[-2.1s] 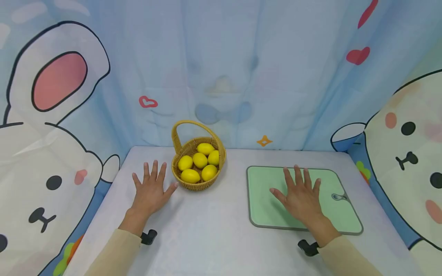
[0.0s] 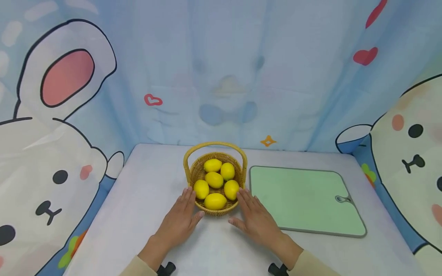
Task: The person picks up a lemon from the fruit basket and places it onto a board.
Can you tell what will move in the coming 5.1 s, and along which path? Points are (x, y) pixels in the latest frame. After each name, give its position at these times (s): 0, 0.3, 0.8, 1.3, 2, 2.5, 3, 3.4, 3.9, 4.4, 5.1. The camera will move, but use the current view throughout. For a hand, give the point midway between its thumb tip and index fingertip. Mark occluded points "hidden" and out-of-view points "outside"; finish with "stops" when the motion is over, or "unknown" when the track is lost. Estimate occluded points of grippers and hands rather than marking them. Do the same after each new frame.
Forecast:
yellow lemon: (201, 189) (201, 189) (201, 189) (201, 189) (201, 189) (201, 188) (200, 189) (201, 190) (213, 181) (234, 182) (261, 177)

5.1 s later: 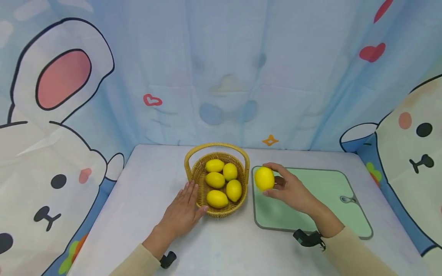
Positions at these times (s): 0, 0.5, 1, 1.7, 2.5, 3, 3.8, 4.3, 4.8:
yellow lemon: (264, 179) (278, 174) (274, 179) stops
yellow lemon: (218, 199) (218, 199) (218, 199) (218, 199) (218, 199) (218, 199) (218, 199) (216, 199) (209, 196)
right hand: (274, 177) (287, 171) (283, 176) (282, 176) (281, 175) (284, 169) (247, 186) (225, 187) (219, 189)

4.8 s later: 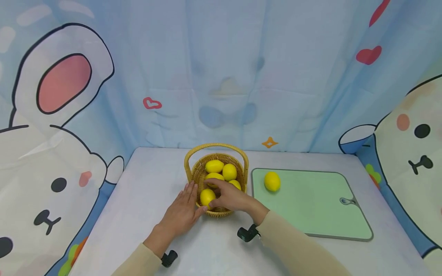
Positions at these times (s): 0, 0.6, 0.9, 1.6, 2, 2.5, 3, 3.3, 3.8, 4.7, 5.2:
yellow lemon: (208, 198) (204, 197) (205, 198) (209, 188) (217, 180) (234, 181) (268, 173) (288, 167) (295, 176) (295, 181) (294, 181)
right hand: (218, 191) (215, 194) (215, 197) (219, 185) (228, 178) (244, 178) (278, 172) (297, 166) (303, 173) (302, 177) (301, 176)

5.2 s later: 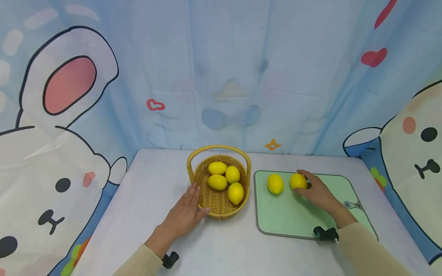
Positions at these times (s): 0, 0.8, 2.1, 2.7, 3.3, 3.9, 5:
yellow lemon: (235, 193) (235, 193) (235, 194) (226, 202) (215, 203) (208, 200) (214, 188)
right hand: (304, 178) (307, 172) (240, 185) (233, 191) (225, 198) (216, 198) (223, 185)

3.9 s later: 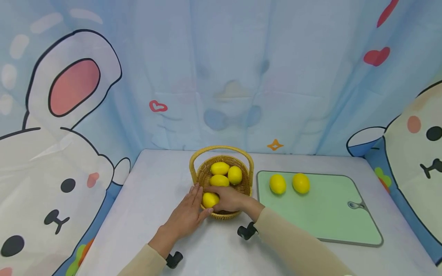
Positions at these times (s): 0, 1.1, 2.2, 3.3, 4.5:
yellow lemon: (211, 200) (217, 188) (244, 185) (315, 170) (326, 182)
right hand: (219, 198) (226, 185) (253, 183) (322, 167) (334, 176)

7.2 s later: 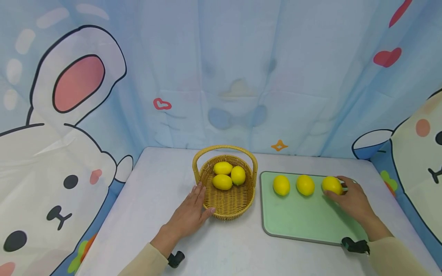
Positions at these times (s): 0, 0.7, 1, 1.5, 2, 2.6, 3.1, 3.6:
yellow lemon: (222, 182) (222, 182) (222, 182) (222, 182) (222, 182) (219, 183) (211, 189) (211, 193)
right hand: (340, 183) (339, 173) (325, 171) (281, 178) (236, 179) (229, 181) (221, 186) (220, 191)

